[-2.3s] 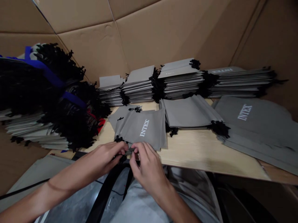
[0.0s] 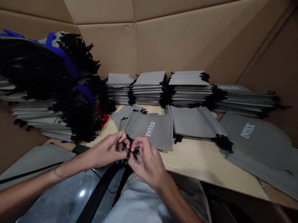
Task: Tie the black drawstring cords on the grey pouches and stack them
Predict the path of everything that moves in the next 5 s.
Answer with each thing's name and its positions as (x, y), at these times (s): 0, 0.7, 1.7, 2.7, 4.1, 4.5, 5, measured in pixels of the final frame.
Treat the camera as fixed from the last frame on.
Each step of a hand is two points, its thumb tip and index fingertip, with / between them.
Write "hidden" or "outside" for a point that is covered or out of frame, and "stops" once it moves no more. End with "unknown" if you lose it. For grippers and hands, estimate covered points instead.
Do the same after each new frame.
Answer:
grey pouch with black drawstring: (139, 149) (138, 149) (137, 151) (138, 150) (132, 150) (130, 150) (129, 150)
left hand: (127, 153)/(119, 145) (129, 152)/(119, 142) (123, 154)/(120, 148) (126, 152)/(118, 150) (112, 159)/(122, 153) (113, 156)/(116, 158) (112, 158)/(113, 161)
right hand: (134, 155)/(132, 144) (134, 155)/(130, 152) (133, 155)/(129, 152) (134, 155)/(133, 150) (124, 151)/(120, 150) (122, 151)/(117, 149) (121, 151)/(117, 150)

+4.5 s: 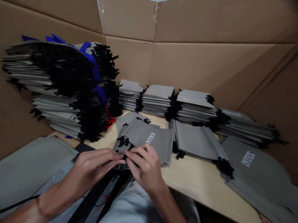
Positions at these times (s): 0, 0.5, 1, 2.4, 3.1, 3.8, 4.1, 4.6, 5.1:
left hand: (120, 161)/(123, 162) (119, 162)/(119, 165) (119, 162)/(124, 158) (114, 164)/(108, 166) (113, 164)/(118, 165) (114, 165)/(115, 163) (111, 164)/(109, 168) (115, 162)/(106, 174) (113, 161)/(102, 174)
right hand: (128, 156)/(123, 153) (127, 156)/(123, 154) (124, 158)/(124, 161) (123, 164)/(120, 169) (122, 160)/(121, 168) (124, 161)/(120, 165) (124, 161)/(120, 164) (121, 161)/(119, 167) (124, 161)/(120, 166)

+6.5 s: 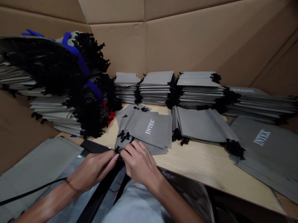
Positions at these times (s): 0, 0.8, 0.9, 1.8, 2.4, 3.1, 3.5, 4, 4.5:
grey pouch with black drawstring: (135, 147) (137, 150) (138, 150) (143, 153) (140, 157) (141, 160) (142, 160) stops
left hand: (115, 156)/(110, 167) (124, 171)/(123, 167) (124, 167)/(126, 168) (132, 161)/(130, 160) (130, 161)/(133, 171) (129, 167)/(133, 175) (129, 167)/(131, 177) (130, 169)/(132, 178) (129, 172)/(131, 171)
right hand: (125, 154)/(123, 159) (129, 153)/(125, 155) (131, 154)/(127, 156) (135, 171)/(125, 154) (135, 166)/(131, 156) (134, 168)/(134, 158) (136, 167)/(134, 161) (138, 170)/(133, 170) (138, 174)/(133, 179)

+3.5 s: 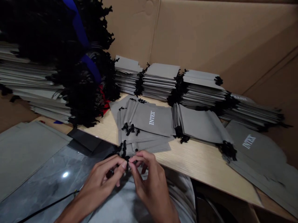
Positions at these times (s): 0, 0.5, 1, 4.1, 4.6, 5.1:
grey pouch with black drawstring: (141, 156) (142, 156) (142, 157) hidden hidden (143, 147)
right hand: (135, 164)/(135, 157) (136, 166)/(132, 166) (136, 171)/(131, 176) unknown

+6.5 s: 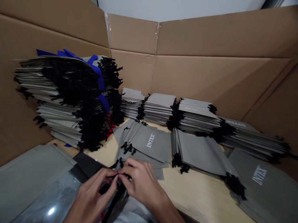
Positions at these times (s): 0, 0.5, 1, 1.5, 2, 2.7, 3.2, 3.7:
left hand: (115, 180)/(116, 178) (116, 179)/(119, 173) (117, 177)/(117, 175) (116, 180)/(117, 183) (115, 183)/(116, 185) (115, 183)/(112, 187) (112, 189)/(114, 183) (117, 182)/(117, 177)
right hand: (121, 175)/(118, 177) (121, 175)/(121, 177) (121, 177)/(122, 178) (122, 177)/(121, 180) (122, 178)/(121, 181) (126, 174)/(125, 182) stops

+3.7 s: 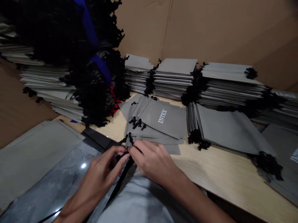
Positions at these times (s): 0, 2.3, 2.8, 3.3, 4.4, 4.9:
right hand: (133, 150)/(133, 155) (128, 149)/(132, 155) (128, 147)/(129, 152) (135, 139)/(135, 147) (136, 156)/(132, 155) (133, 155)/(133, 153)

